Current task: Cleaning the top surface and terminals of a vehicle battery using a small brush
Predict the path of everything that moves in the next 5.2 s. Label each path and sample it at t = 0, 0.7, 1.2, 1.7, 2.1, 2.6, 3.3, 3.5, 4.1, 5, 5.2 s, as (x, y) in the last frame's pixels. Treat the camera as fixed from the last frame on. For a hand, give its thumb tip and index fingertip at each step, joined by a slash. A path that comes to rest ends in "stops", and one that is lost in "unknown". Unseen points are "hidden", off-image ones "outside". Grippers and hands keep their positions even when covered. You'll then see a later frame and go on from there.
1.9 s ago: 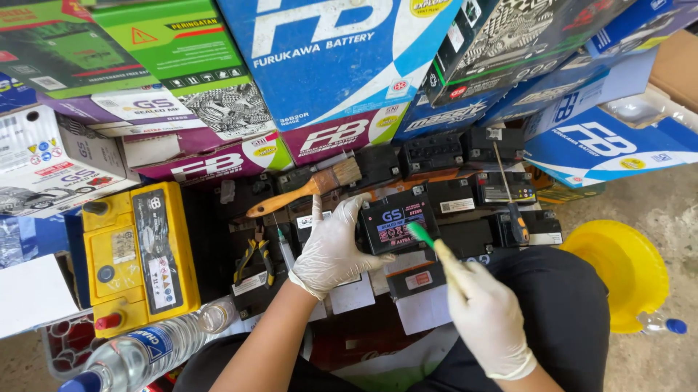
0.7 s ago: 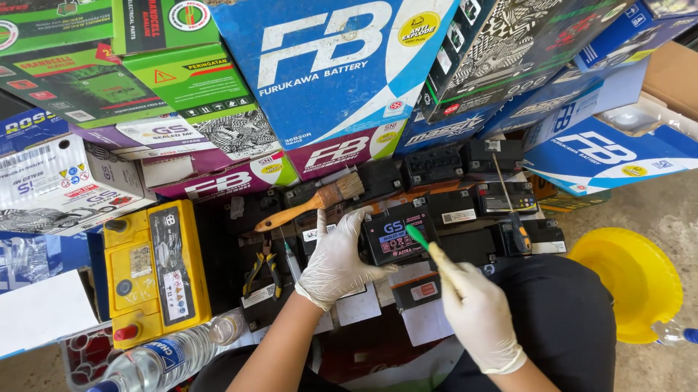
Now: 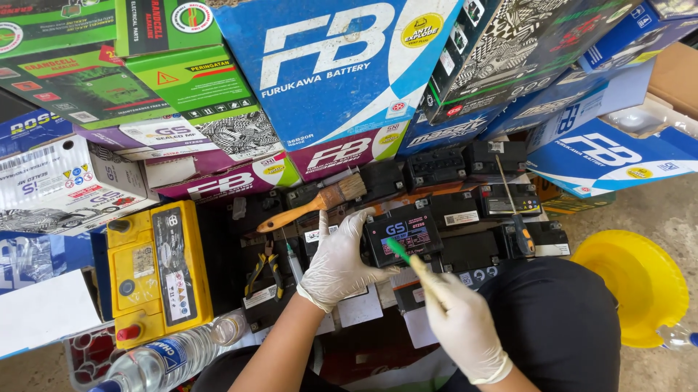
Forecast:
green-headed toothbrush with pale handle: (417, 267) (406, 277) (409, 275) (410, 274) (435, 258) (439, 270) (454, 247) (454, 269) (447, 247) (402, 258) (435, 236)
right hand: (429, 288)/(416, 259) (418, 298)/(406, 270) (421, 297)/(411, 267) (420, 296)/(411, 267) (442, 280)/(438, 252) (444, 292)/(440, 265) (465, 271)/(454, 241) (459, 291)/(455, 264) (451, 270)/(443, 239) (416, 280)/(401, 250) (444, 259)/(435, 228)

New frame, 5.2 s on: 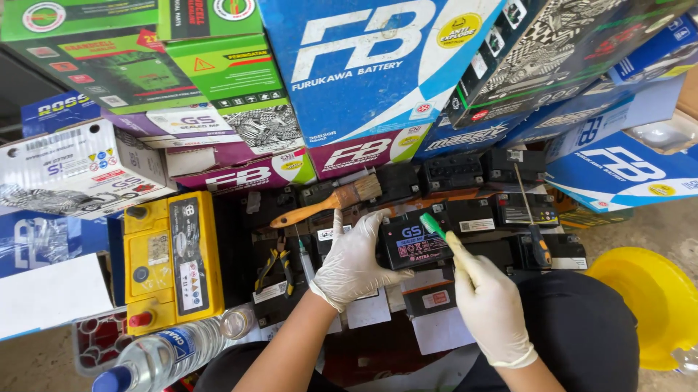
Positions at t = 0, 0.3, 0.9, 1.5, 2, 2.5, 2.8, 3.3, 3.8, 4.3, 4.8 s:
green-headed toothbrush with pale handle: (452, 242) (417, 259) (446, 245) (450, 234) (449, 235) (442, 234) (454, 229) (449, 237) (421, 250) (407, 266) (445, 241)
right hand: (460, 266)/(452, 233) (430, 286)/(417, 252) (456, 270)/(446, 237) (460, 258)/(450, 228) (459, 261)/(449, 227) (452, 261)/(443, 225) (464, 256)/(455, 222) (462, 261)/(451, 231) (433, 277)/(423, 242) (423, 293)/(407, 261) (455, 267)/(446, 236)

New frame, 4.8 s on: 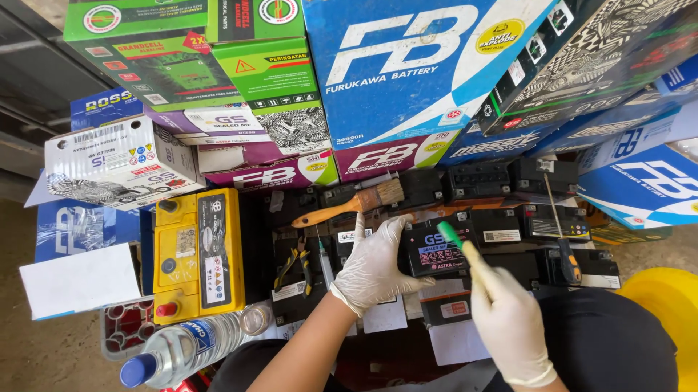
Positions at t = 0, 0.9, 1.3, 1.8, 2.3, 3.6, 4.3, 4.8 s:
green-headed toothbrush with pale handle: (468, 250) (457, 254) (455, 257) (435, 270) (436, 274) (474, 270) (484, 263) (452, 280)
right hand: (478, 277)/(469, 245) (463, 281)/(457, 245) (466, 287)/(458, 249) (448, 299)/(436, 264) (448, 302)/(437, 266) (477, 297)/(476, 265) (491, 292)/(486, 258) (462, 308)/(454, 275)

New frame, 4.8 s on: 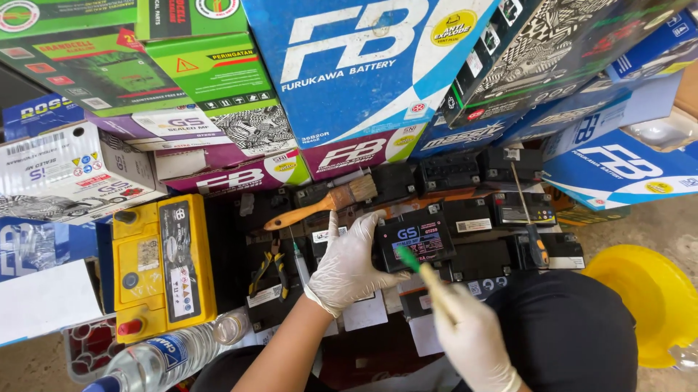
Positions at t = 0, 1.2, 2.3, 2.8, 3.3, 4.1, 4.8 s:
green-headed toothbrush with pale handle: (426, 273) (431, 282) (443, 247) (448, 233) (415, 242) (451, 271) (418, 276)
right hand: (438, 299)/(428, 268) (442, 305)/(431, 276) (456, 269)/(445, 239) (453, 258)/(448, 224) (429, 267)/(412, 234) (466, 294)/(453, 264) (434, 299)/(420, 269)

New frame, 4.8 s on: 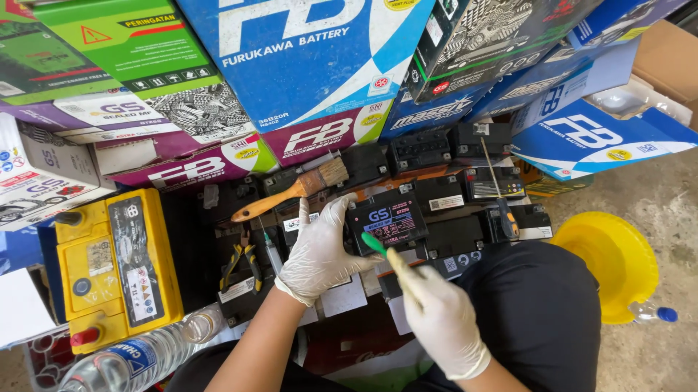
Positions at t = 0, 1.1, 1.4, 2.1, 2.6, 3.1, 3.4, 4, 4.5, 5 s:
green-headed toothbrush with pale handle: (393, 258) (397, 275) (389, 233) (400, 265) (392, 267) (390, 270) (425, 247) (412, 254) (402, 265) (407, 269)
right hand: (410, 280)/(393, 252) (418, 296)/(397, 268) (405, 256)/(388, 227) (416, 284)/(401, 259) (407, 288)/(392, 261) (405, 298)/(392, 267) (433, 274)/(426, 244) (417, 283)/(413, 249) (407, 291)/(403, 260) (418, 295)/(407, 264)

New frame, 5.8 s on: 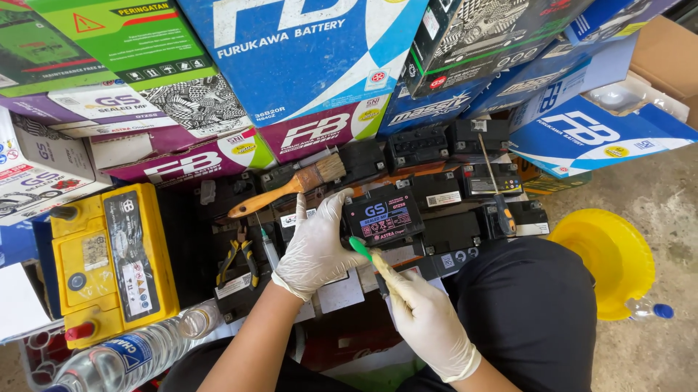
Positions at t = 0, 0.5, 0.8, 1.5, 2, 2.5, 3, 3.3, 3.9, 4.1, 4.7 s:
green-headed toothbrush with pale handle: (378, 262) (379, 254) (385, 262) (381, 259) (401, 260) (408, 254) (404, 256) (423, 243) (387, 259) (407, 222) (402, 198)
right hand: (398, 292)/(377, 256) (395, 280)/(378, 248) (401, 286)/(385, 258) (407, 286)/(381, 255) (421, 287)/(400, 255) (424, 282)/(409, 249) (421, 284)/(403, 250) (430, 271)/(422, 240) (404, 287)/(387, 253) (418, 249)/(407, 216) (417, 223)/(397, 197)

